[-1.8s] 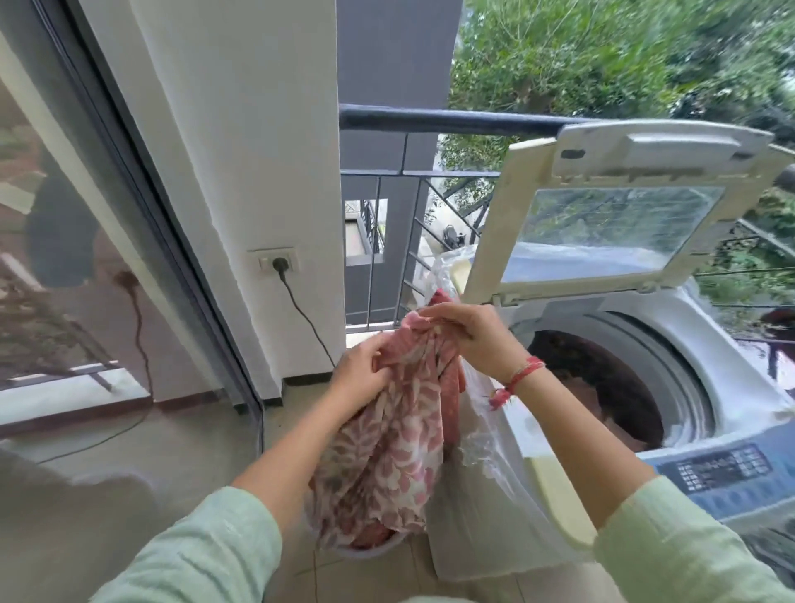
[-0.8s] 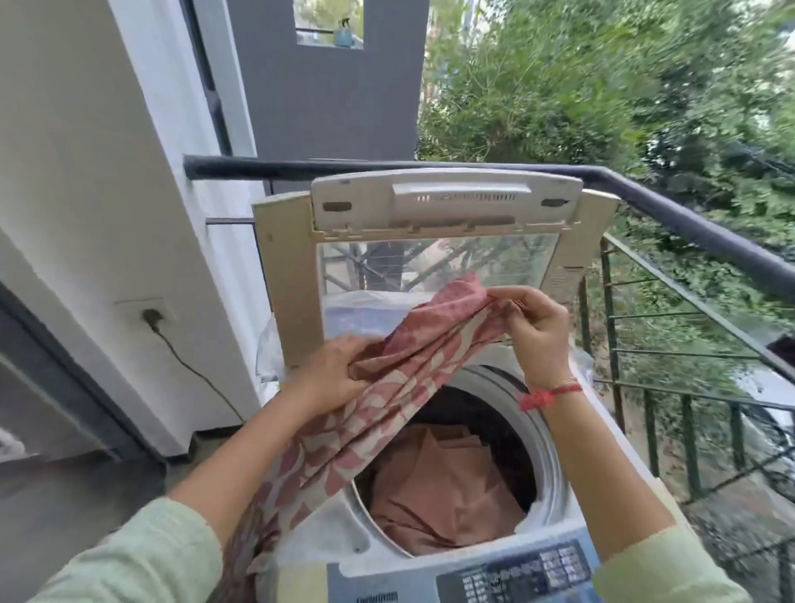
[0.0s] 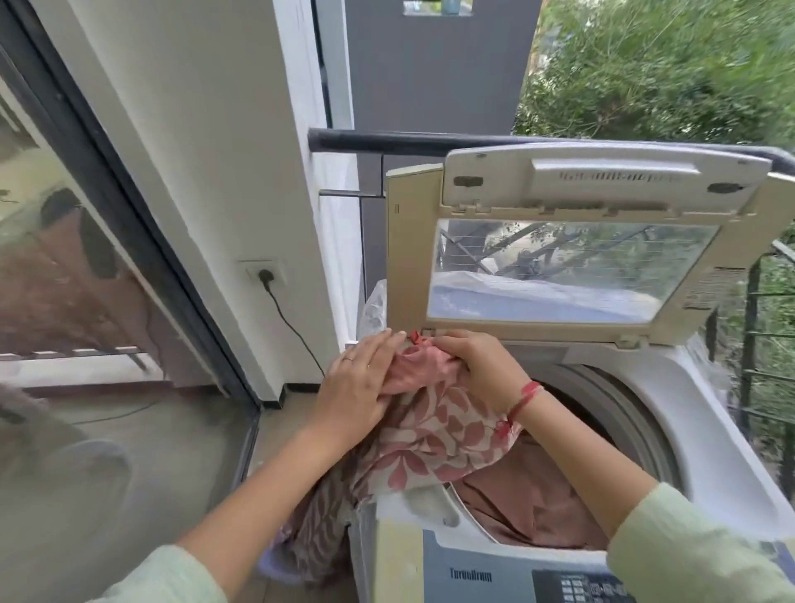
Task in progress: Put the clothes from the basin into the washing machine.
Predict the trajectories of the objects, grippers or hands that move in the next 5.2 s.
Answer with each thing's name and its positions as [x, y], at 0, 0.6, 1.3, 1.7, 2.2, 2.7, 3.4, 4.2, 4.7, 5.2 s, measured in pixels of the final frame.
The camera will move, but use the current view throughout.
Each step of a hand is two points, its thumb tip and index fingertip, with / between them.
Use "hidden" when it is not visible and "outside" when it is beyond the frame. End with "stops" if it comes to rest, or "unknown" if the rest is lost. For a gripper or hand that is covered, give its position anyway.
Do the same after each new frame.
pink leaf-patterned curtain: [404, 441] [467, 379] [368, 461] [351, 436] [466, 438] [458, 449] [437, 405] [439, 419] [469, 397] [481, 442]
left hand: [396, 385]/[401, 336] [482, 379]/[507, 334] [294, 460]/[288, 422] [327, 439]/[296, 376] [447, 427]/[454, 417] [461, 405]/[451, 372] [382, 443]/[360, 362] [387, 433]/[369, 396] [522, 394]/[531, 363] [455, 409]/[458, 390]
right hand: [453, 361]/[424, 352] [648, 301]/[646, 289] [352, 409]/[356, 378] [433, 350]/[404, 334] [587, 391]/[559, 374] [540, 419]/[531, 372] [531, 364]/[507, 349] [378, 415]/[378, 375] [595, 386]/[582, 363] [508, 385]/[502, 369]

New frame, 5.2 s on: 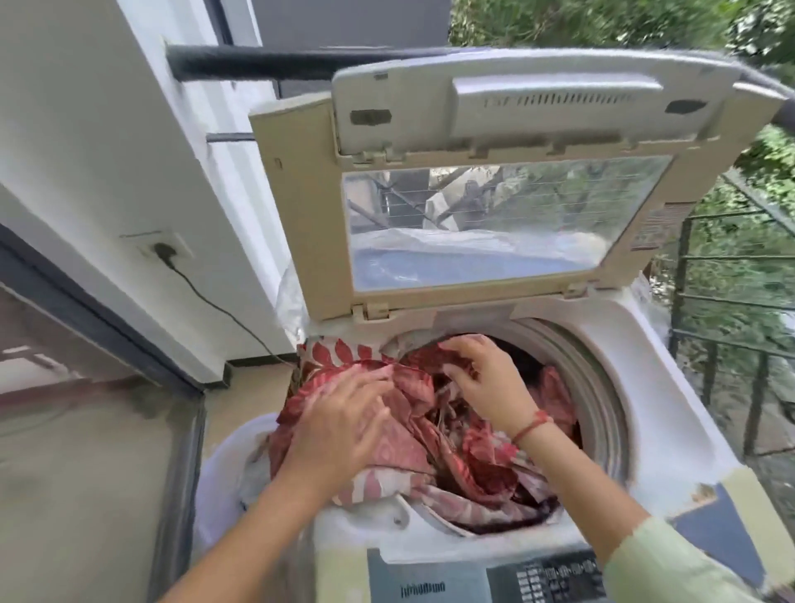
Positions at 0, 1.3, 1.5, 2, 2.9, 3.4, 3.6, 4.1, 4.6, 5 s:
pink leaf-patterned curtain: [422, 435] [243, 404] [447, 414] [471, 449] [477, 437] [452, 432] [452, 433] [470, 454] [453, 452] [453, 452]
left hand: [388, 406]/[391, 380] [237, 363]/[235, 315] [411, 403]/[435, 361] [420, 474]/[420, 461] [466, 458]/[461, 422] [436, 461]/[449, 412] [440, 460]/[445, 418] [455, 449]/[450, 421] [391, 448]/[377, 382] [95, 579]/[73, 505]
right hand: [448, 363]/[441, 344] [394, 367]/[350, 348] [541, 403]/[497, 364] [544, 490]/[515, 445] [530, 443]/[494, 410] [490, 450]/[461, 411] [480, 436]/[460, 403] [490, 451]/[486, 424] [426, 427]/[426, 370] [101, 562]/[93, 499]

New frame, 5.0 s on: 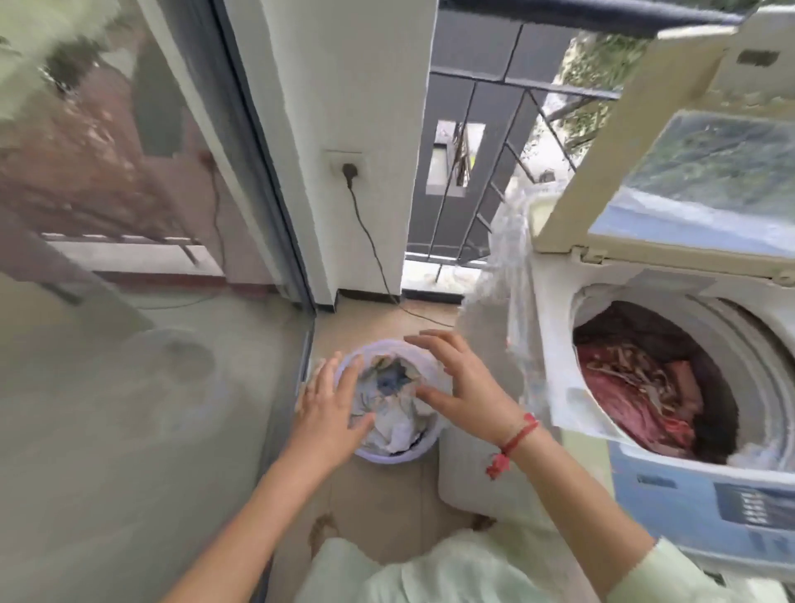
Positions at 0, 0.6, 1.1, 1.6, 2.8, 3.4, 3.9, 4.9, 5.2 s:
blue denim garment: [391, 375] [391, 375] [391, 375] [384, 378] [389, 398] [381, 414] [343, 396] [346, 409] [352, 416]
left hand: [376, 405]/[359, 348] [334, 435]/[333, 400] [356, 424]/[363, 405] [362, 433]/[362, 412] [384, 418]/[390, 406] [362, 409]/[377, 402] [317, 403]/[326, 392] [318, 435]/[327, 415] [328, 430]/[346, 401]
right hand: [416, 386]/[407, 340] [387, 435]/[380, 412] [396, 390]/[378, 373] [394, 377]/[389, 376] [396, 392]/[405, 373] [399, 475]/[399, 451] [396, 462]/[402, 447] [380, 409]/[371, 388] [390, 415]/[384, 415]

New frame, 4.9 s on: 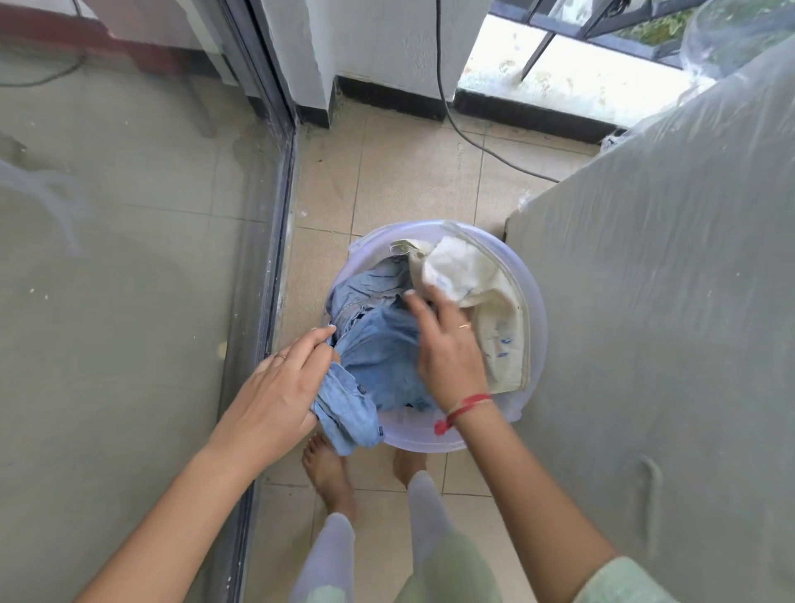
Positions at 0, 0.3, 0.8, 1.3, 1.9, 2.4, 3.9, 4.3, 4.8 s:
blue denim garment: [370, 354] [378, 355] [413, 355] [402, 372] [389, 385] [375, 380] [415, 418] [386, 436] [332, 396]
beige woven cloth: [478, 301] [478, 301] [478, 301] [451, 305] [436, 311] [430, 305] [453, 310] [439, 329] [448, 363]
left hand: [311, 404]/[330, 369] [332, 388]/[370, 337] [424, 400]/[445, 367] [382, 430]/[412, 408] [339, 451]/[383, 440] [326, 435]/[363, 420] [411, 434]/[417, 396] [389, 487]/[391, 438] [306, 435]/[328, 412]
right hand: [431, 343]/[416, 299] [447, 351]/[436, 347] [486, 411]/[466, 351] [468, 384]/[452, 328] [442, 374]/[425, 331] [439, 360]/[429, 317] [458, 394]/[452, 351] [446, 391]/[433, 339] [443, 382]/[447, 338]

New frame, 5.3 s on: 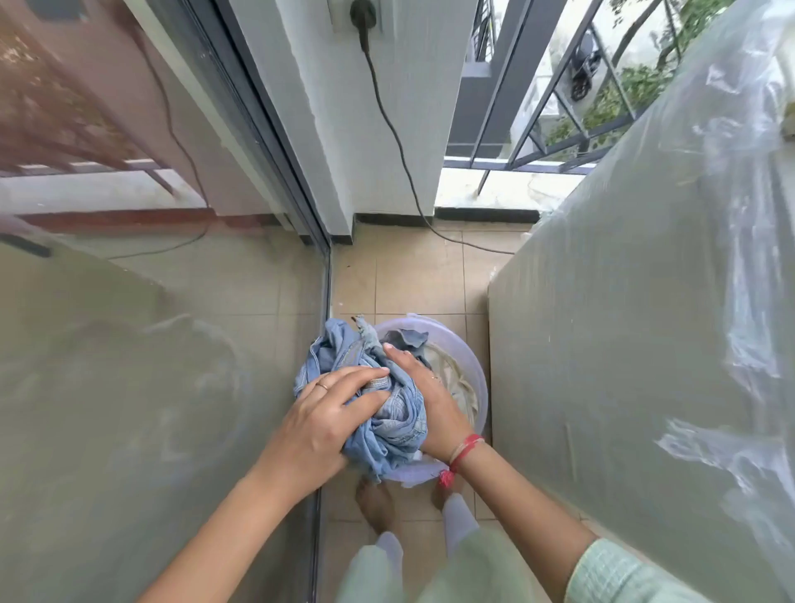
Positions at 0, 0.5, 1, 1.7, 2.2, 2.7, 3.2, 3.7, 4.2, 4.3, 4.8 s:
blue denim garment: [366, 398] [428, 451] hidden outside outside outside outside [742, 363] outside stops
left hand: [360, 427]/[387, 392] [347, 451]/[367, 336] unknown
right hand: [374, 409]/[384, 342] [632, 378]/[595, 303] unknown

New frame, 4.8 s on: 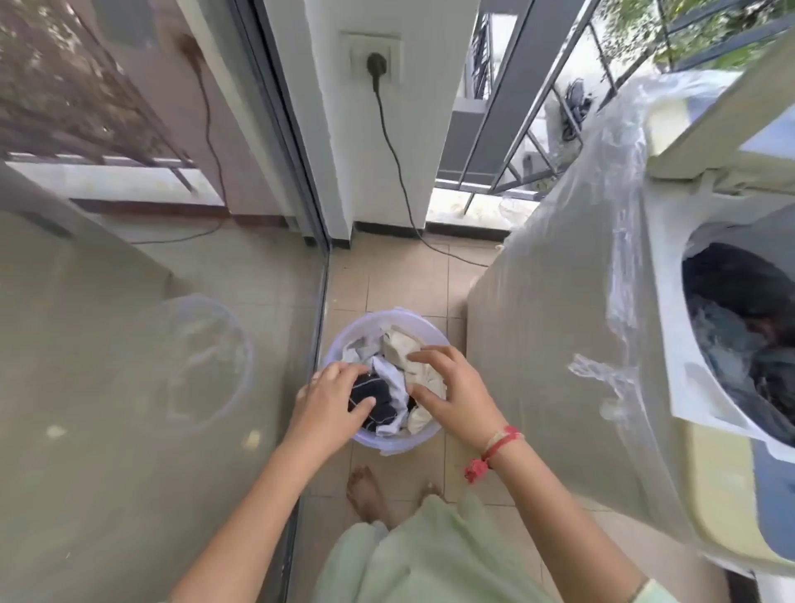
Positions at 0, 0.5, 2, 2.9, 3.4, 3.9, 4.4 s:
beige woven cloth: [414, 367] [414, 367] [306, 349] [337, 371] [485, 170] outside [740, 326]
light grey cloth: [363, 351] [363, 351] [397, 360] [441, 365] outside outside outside
left hand: [371, 395]/[367, 364] [366, 417]/[362, 388] [276, 353]/[280, 304] [306, 359]/[332, 314] [550, 86]/outside unknown
right hand: [408, 387]/[406, 361] [421, 412]/[419, 382] [400, 401]/[407, 376] [479, 342]/[454, 320] outside unknown

